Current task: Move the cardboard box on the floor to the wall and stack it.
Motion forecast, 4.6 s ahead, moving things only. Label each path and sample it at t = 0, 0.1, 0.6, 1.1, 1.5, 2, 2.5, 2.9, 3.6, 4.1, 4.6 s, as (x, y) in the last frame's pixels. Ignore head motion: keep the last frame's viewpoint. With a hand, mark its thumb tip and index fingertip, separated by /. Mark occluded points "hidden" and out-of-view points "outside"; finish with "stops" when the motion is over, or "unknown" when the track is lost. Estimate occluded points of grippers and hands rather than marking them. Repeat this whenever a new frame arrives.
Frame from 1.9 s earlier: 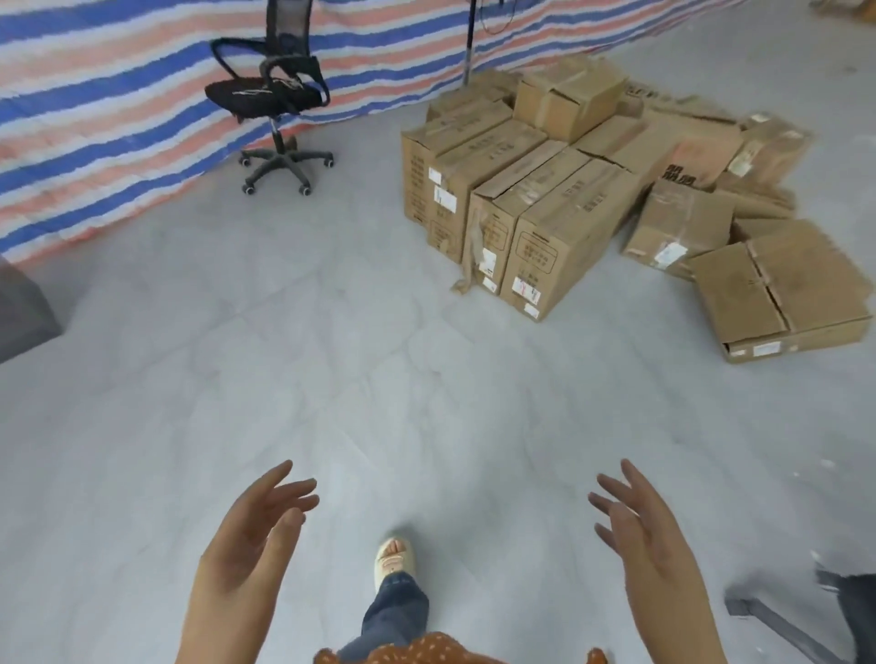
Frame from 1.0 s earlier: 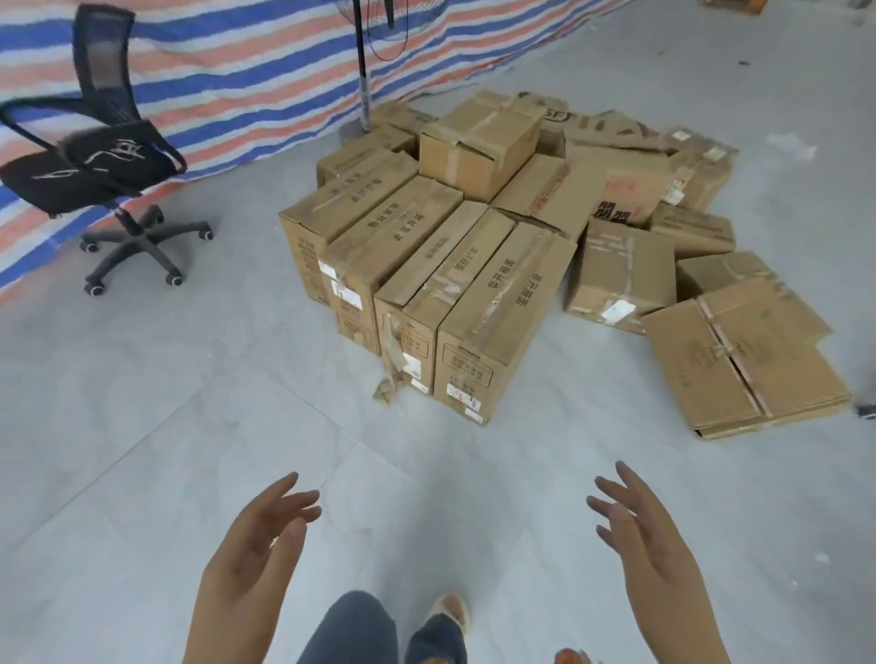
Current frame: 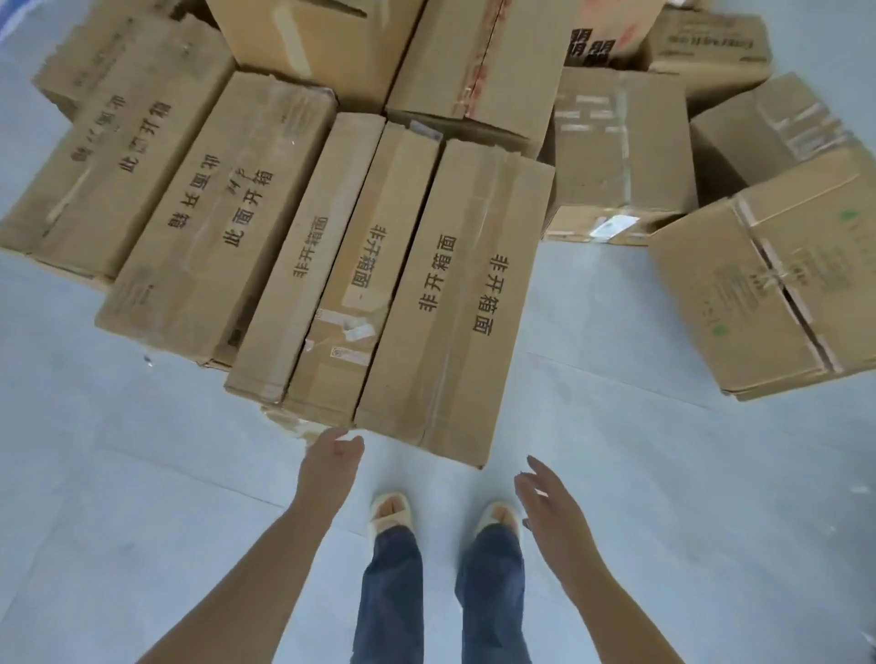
long cardboard box sealed with clear tape: (458, 294) (458, 294) (485, 305) (496, 299) (516, 303) (553, 111) hidden hidden hidden hidden hidden
left hand: (355, 436)/(350, 426) (364, 424)/(357, 425) (401, 419)/(408, 412) (443, 402)/(431, 387) (439, 376)/(431, 359) (340, 489)/(342, 395) unknown
right hand: (515, 475)/(519, 454) (508, 457)/(518, 443) (514, 432)/(522, 417) (546, 408)/(546, 398) (604, 410)/(597, 390) outside unknown

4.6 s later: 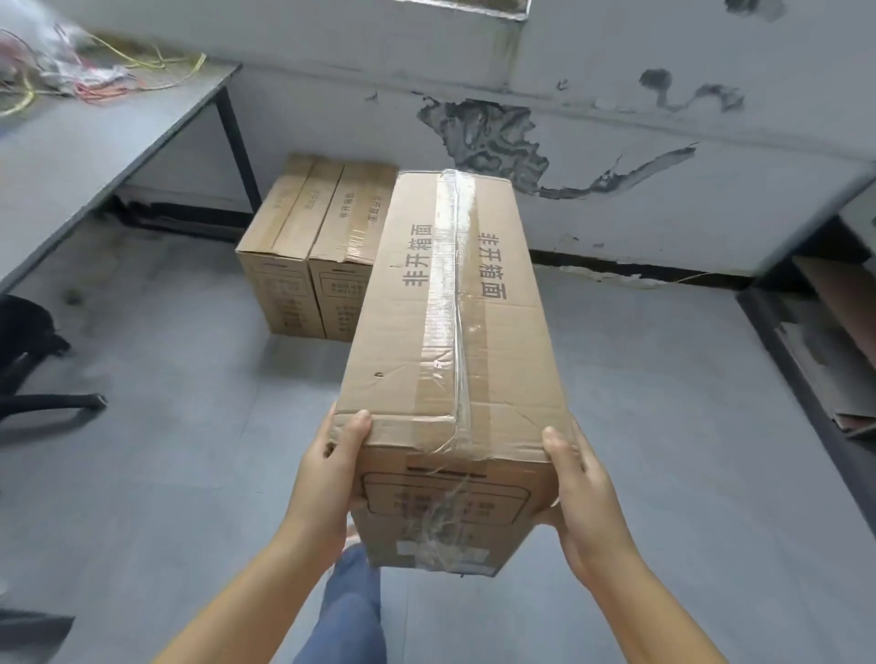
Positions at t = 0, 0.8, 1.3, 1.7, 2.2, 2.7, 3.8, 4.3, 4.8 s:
long cardboard box sealed with clear tape: (452, 349) (451, 266) (445, 272) (437, 279) (423, 269) (418, 279) stops
left hand: (366, 416)/(379, 404) (399, 178)/(396, 179) (417, 199)/(414, 205) (410, 253)/(402, 253) (390, 267)/(395, 265) (381, 253)/(380, 260) (420, 144)/(427, 134) (434, 99)/(453, 125) (515, 278)/(531, 284)
right hand: (538, 431)/(539, 403) (496, 198)/(495, 197) (485, 193)/(484, 198) (464, 267)/(465, 258) (445, 266)/(447, 259) (449, 255)/(457, 257) (521, 194)/(533, 160) (499, 215)/(523, 225) (467, 465)/(514, 458)

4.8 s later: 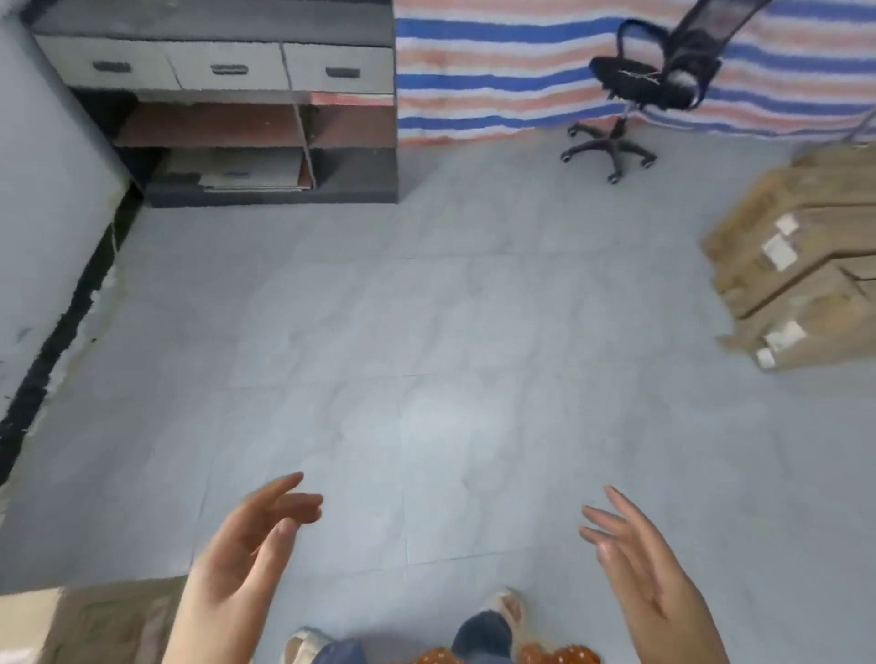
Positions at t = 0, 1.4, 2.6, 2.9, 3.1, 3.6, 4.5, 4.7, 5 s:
long cardboard box with loose flaps and dangling tape: (814, 315) (814, 315) (814, 315) (814, 315) (843, 326) (844, 327) outside outside outside
left hand: (307, 507)/(312, 477) (802, 213)/(838, 204) outside outside/(863, 241) (851, 262)/(830, 264) (874, 256)/(859, 261) outside outside outside
right hand: (593, 552)/(592, 497) outside outside outside outside outside outside outside outside

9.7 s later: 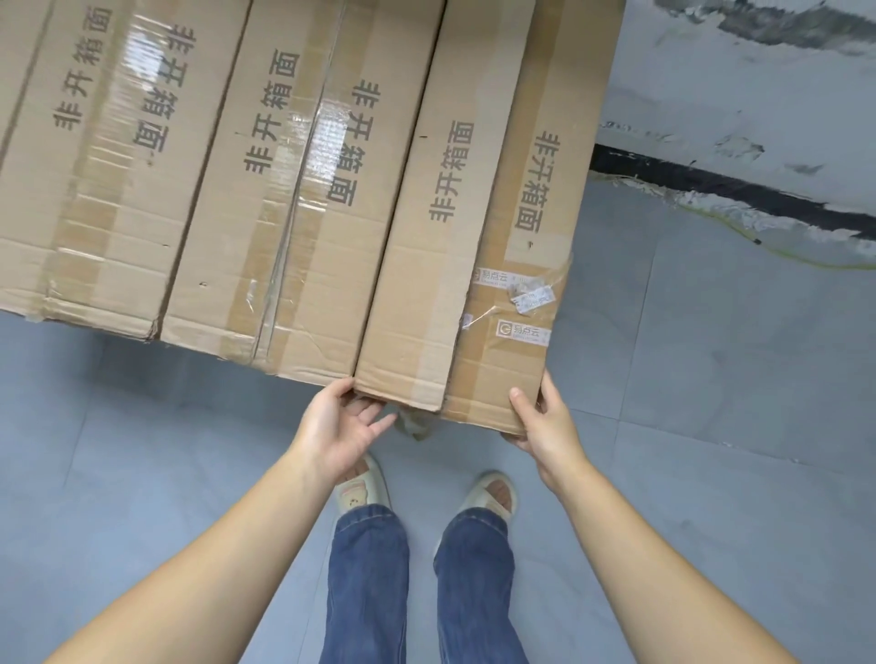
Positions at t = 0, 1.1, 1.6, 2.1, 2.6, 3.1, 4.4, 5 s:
long cardboard box with loose flaps and dangling tape: (490, 192) (479, 235) stops

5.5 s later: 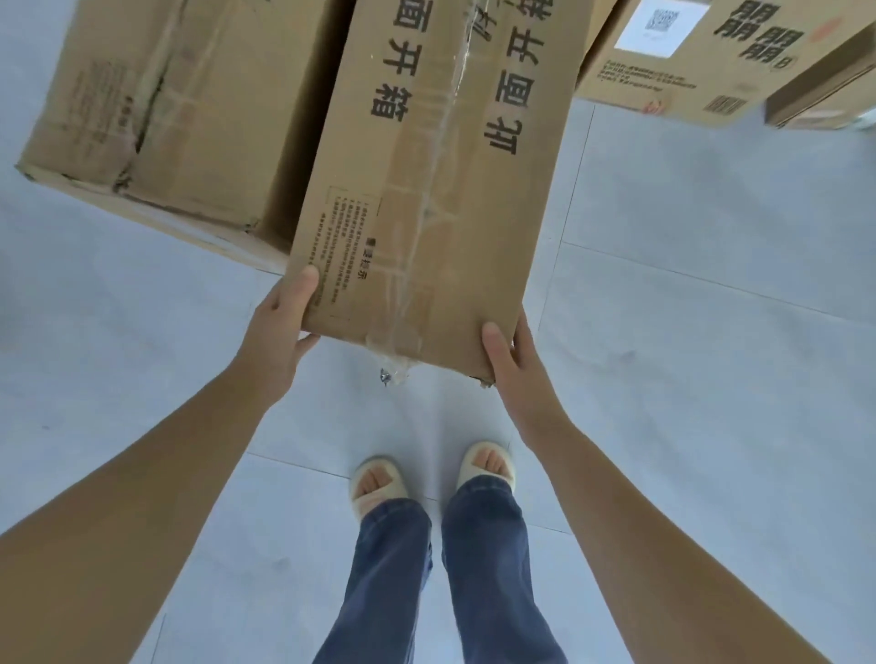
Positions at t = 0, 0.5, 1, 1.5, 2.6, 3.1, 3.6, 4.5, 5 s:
long cardboard box with handwriting and white labels: (438, 157) (474, 112) outside hidden hidden hidden hidden hidden hidden
left hand: (315, 272)/(328, 263) (316, 243)/(335, 223) unknown
right hand: (483, 320)/(497, 292) (646, 292)/(646, 247) unknown

